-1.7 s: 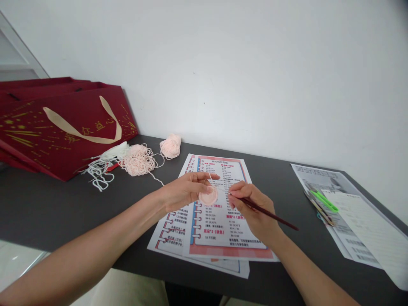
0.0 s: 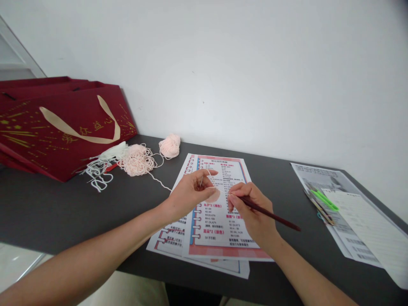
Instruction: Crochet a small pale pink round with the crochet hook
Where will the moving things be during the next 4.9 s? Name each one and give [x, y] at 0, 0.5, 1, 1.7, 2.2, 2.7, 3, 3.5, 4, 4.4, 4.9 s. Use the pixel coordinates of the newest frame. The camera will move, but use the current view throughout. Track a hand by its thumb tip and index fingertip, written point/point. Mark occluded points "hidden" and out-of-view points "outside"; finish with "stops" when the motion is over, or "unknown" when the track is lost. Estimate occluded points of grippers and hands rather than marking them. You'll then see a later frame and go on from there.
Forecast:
dark red crochet hook: [259, 209] [249, 211] [234, 223] [250, 208] [252, 212] [249, 200] [231, 229] [254, 201] [259, 201] [260, 202] [251, 194]
small pale pink crocheted round: [212, 194] [210, 193] [212, 199] [209, 190] [208, 189] [215, 198] [215, 200] [210, 194] [207, 198] [204, 204] [207, 205]
left hand: [219, 189]/[218, 177] [215, 189]/[217, 174] [221, 195]/[221, 178] [215, 185]/[216, 168] [214, 185]/[214, 188] [221, 192]/[219, 173] [222, 193]/[223, 180] [215, 189]/[220, 176] [214, 194]/[223, 181] [210, 199]/[222, 188] [215, 202]/[225, 190]
right hand: [231, 197]/[234, 201] [226, 199]/[228, 203] [221, 207]/[214, 210] [227, 195]/[229, 198] [228, 199]/[230, 201] [227, 194]/[229, 197] [222, 206]/[217, 209] [231, 193]/[235, 195] [233, 198]/[238, 199] [235, 204]/[240, 204] [237, 194]/[243, 196]

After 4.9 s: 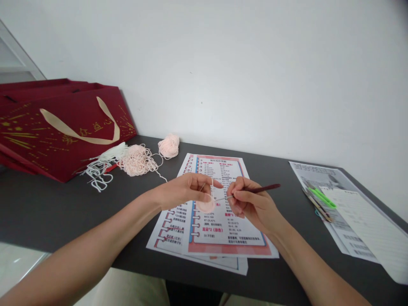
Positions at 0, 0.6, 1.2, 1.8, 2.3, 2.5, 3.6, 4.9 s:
dark red crochet hook: [248, 192] [251, 190] [252, 218] [234, 222] [234, 221] [228, 223] [244, 191] [255, 195]
small pale pink crocheted round: [205, 203] [212, 194] [211, 194] [209, 195] [213, 198] [211, 197] [213, 194] [205, 196]
left hand: [213, 200]/[223, 189] [219, 190]/[220, 177] [214, 188]/[218, 177] [213, 189]/[218, 181] [221, 193]/[221, 179] [220, 190]/[218, 176] [218, 188]/[218, 173] [212, 192]/[221, 182]
right hand: [234, 192]/[240, 194] [234, 186]/[239, 191] [227, 201]/[227, 204] [220, 204]/[217, 207] [222, 205]/[215, 210] [220, 204]/[214, 208] [229, 186]/[233, 190] [232, 195]/[238, 194]

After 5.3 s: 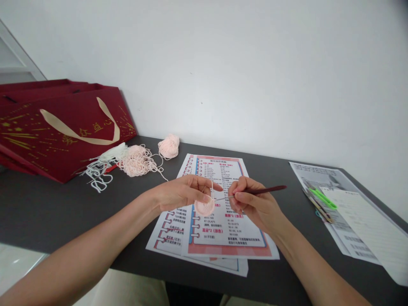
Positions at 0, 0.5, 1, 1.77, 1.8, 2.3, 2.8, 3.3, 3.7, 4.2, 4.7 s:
dark red crochet hook: [250, 193] [254, 195] [248, 216] [235, 220] [235, 220] [237, 223] [251, 203] [247, 191] [238, 223] [250, 199] [256, 197]
small pale pink crocheted round: [205, 204] [211, 192] [210, 192] [210, 197] [210, 196] [212, 194] [206, 188] [211, 193] [215, 200] [211, 194] [206, 197]
left hand: [213, 201]/[223, 190] [218, 188]/[217, 183] [214, 187]/[216, 175] [216, 193]/[219, 180] [217, 193]/[220, 179] [217, 188]/[217, 173] [213, 185]/[213, 191] [215, 187]/[213, 190] [221, 193]/[221, 178] [215, 187]/[219, 176] [212, 193]/[221, 182]
right hand: [235, 193]/[241, 194] [232, 189]/[236, 191] [224, 199]/[225, 203] [220, 203]/[215, 206] [220, 203]/[215, 207] [221, 204]/[218, 207] [227, 192]/[229, 194] [230, 187]/[234, 191] [220, 203]/[219, 206] [229, 192]/[232, 192] [231, 195]/[236, 196]

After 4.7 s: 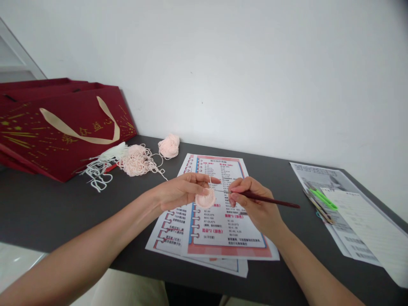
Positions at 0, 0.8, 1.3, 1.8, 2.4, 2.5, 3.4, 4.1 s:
dark red crochet hook: [256, 197] [245, 189] [254, 195] [245, 220] [236, 221] [236, 221] [246, 195] [245, 219]
small pale pink crocheted round: [205, 197] [210, 195] [211, 193] [210, 193] [210, 197] [213, 199] [207, 189] [207, 189]
left hand: [212, 193]/[221, 182] [217, 189]/[221, 179] [218, 188]/[219, 178] [214, 187]/[218, 178] [217, 192]/[220, 181] [220, 195]/[220, 179] [212, 185]/[210, 189] [212, 185]/[210, 191]
right hand: [231, 195]/[236, 196] [233, 187]/[237, 189] [233, 190]/[236, 193] [224, 202]/[223, 204] [220, 204]/[216, 207] [220, 204]/[214, 207] [230, 186]/[232, 193] [225, 202]/[224, 205]

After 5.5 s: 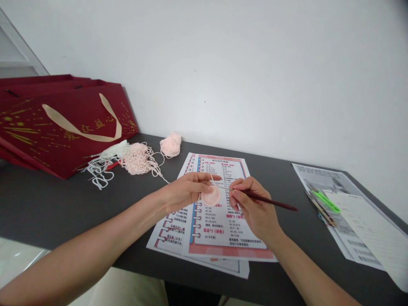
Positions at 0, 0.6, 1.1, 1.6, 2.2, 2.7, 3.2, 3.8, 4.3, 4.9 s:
dark red crochet hook: [256, 197] [257, 198] [255, 192] [258, 210] [243, 227] [239, 225] [237, 224] [250, 209] [245, 220] [256, 205]
small pale pink crocheted round: [210, 195] [204, 207] [213, 194] [213, 195] [210, 192] [209, 192] [216, 198] [212, 190] stops
left hand: [217, 190]/[223, 179] [210, 201]/[223, 195] [220, 190]/[222, 180] [219, 189]/[220, 178] [215, 187]/[219, 177] [214, 188]/[220, 179] [220, 192]/[222, 181] [216, 185]/[218, 175] [214, 184]/[214, 186] [213, 184]/[212, 189]
right hand: [233, 190]/[237, 192] [238, 200]/[243, 200] [235, 189]/[240, 192] [231, 197]/[233, 201] [224, 205]/[224, 209] [222, 204]/[219, 207] [223, 206]/[216, 209] [228, 193]/[229, 199] [226, 203]/[224, 206] [231, 195]/[233, 200]

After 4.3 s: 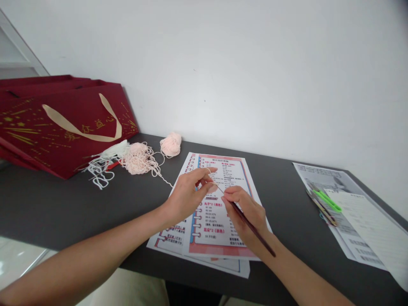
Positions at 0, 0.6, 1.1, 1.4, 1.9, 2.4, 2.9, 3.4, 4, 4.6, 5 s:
dark red crochet hook: [245, 219] [256, 205] [245, 193] [234, 224] [256, 197] [259, 196] [259, 203] [257, 199] [252, 190] [260, 200] [251, 221]
small pale pink crocheted round: [209, 188] [210, 189] [215, 195] [217, 199] [212, 192] [207, 198] [203, 208] [203, 207] [215, 196] [212, 194] [210, 192]
left hand: [214, 183]/[214, 186] [213, 184]/[212, 188] [220, 189]/[221, 179] [224, 193]/[224, 180] [218, 187]/[222, 177] [214, 195]/[223, 185] [210, 204]/[223, 198] [212, 203]/[223, 196] [222, 190]/[222, 178] [220, 189]/[220, 178] [215, 188]/[218, 175]
right hand: [227, 203]/[224, 205] [231, 195]/[233, 199] [229, 187]/[234, 192] [222, 204]/[218, 206] [233, 190]/[237, 192] [234, 196]/[240, 196] [233, 207]/[239, 207] [236, 203]/[242, 202] [236, 185]/[239, 188] [234, 191]/[238, 196] [226, 201]/[227, 204]

